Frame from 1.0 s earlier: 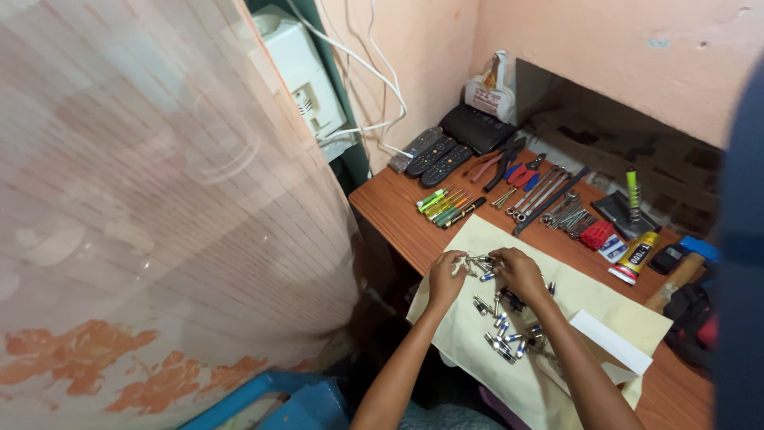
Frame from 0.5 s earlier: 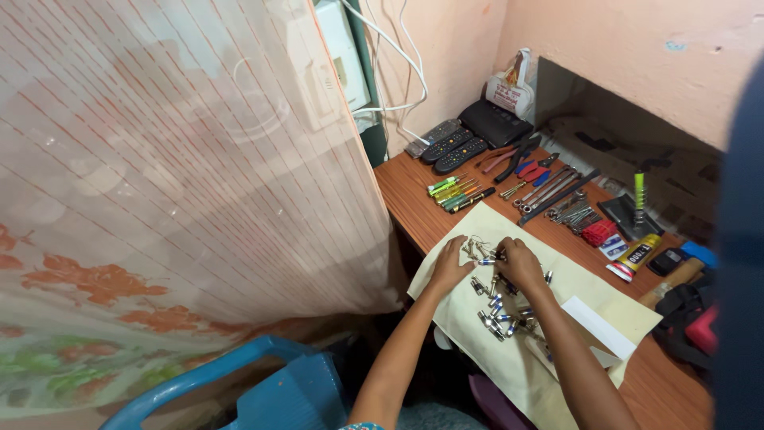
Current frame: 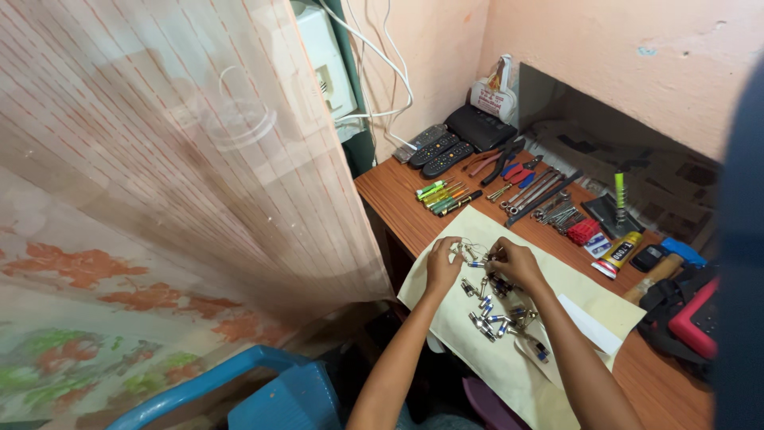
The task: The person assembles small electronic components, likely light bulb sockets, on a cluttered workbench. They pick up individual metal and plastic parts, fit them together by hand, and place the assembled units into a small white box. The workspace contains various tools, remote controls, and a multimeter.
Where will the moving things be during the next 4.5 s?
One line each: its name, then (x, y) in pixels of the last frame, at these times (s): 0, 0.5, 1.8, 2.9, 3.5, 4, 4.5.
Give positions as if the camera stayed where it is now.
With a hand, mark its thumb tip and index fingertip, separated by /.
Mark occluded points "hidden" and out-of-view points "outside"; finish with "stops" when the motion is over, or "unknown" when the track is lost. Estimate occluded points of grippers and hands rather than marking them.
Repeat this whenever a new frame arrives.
bunch of black and silver connectors: (493, 258) (500, 262) (512, 330) (661, 411) (657, 404) stops
left hand: (462, 255)/(459, 240) (492, 262)/(492, 258) (525, 334)/(519, 319) (633, 415)/(635, 406) (548, 342)/(550, 333) (510, 290)/(511, 283) (506, 272)/(512, 259)
right hand: (490, 265)/(494, 254) (504, 265)/(502, 259) (534, 323)/(532, 307) (634, 403)/(634, 387) (611, 342)/(610, 326) (535, 268)/(525, 260) (538, 265)/(533, 254)

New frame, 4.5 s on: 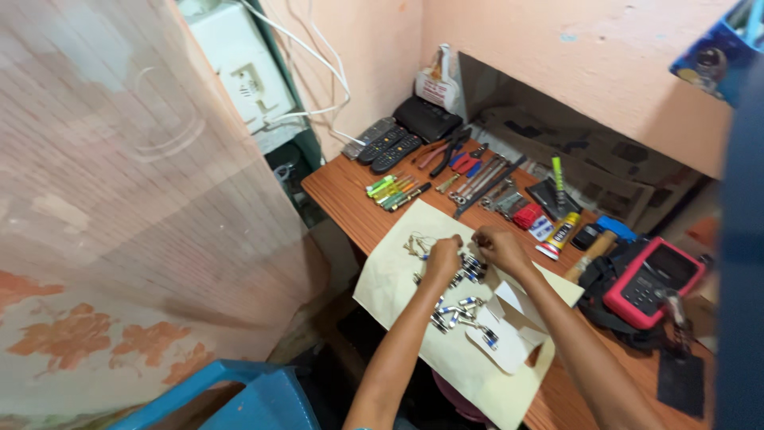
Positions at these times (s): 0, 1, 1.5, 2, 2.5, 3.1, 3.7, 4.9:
small metal connector: (458, 245) (569, 374) (579, 369) hidden hidden hidden hidden hidden
small metal connector: (481, 240) (595, 357) (585, 352) hidden hidden hidden hidden hidden
small metal connector: hidden hidden hidden hidden hidden (479, 256) (487, 245) (600, 362)
left hand: (454, 258)/(459, 244) (579, 383)/(573, 370) (588, 378)/(578, 371) (584, 375)/(576, 367) (510, 333)/(509, 330) (458, 264)/(456, 256) (455, 258)/(450, 243) (557, 371)/(557, 360)
right hand: (481, 248)/(475, 237) (591, 364)/(592, 347) (587, 358)/(583, 342) (588, 358)/(580, 341) (576, 321)/(578, 301) (478, 275)/(485, 252) (486, 251)/(484, 237) (595, 369)/(601, 358)

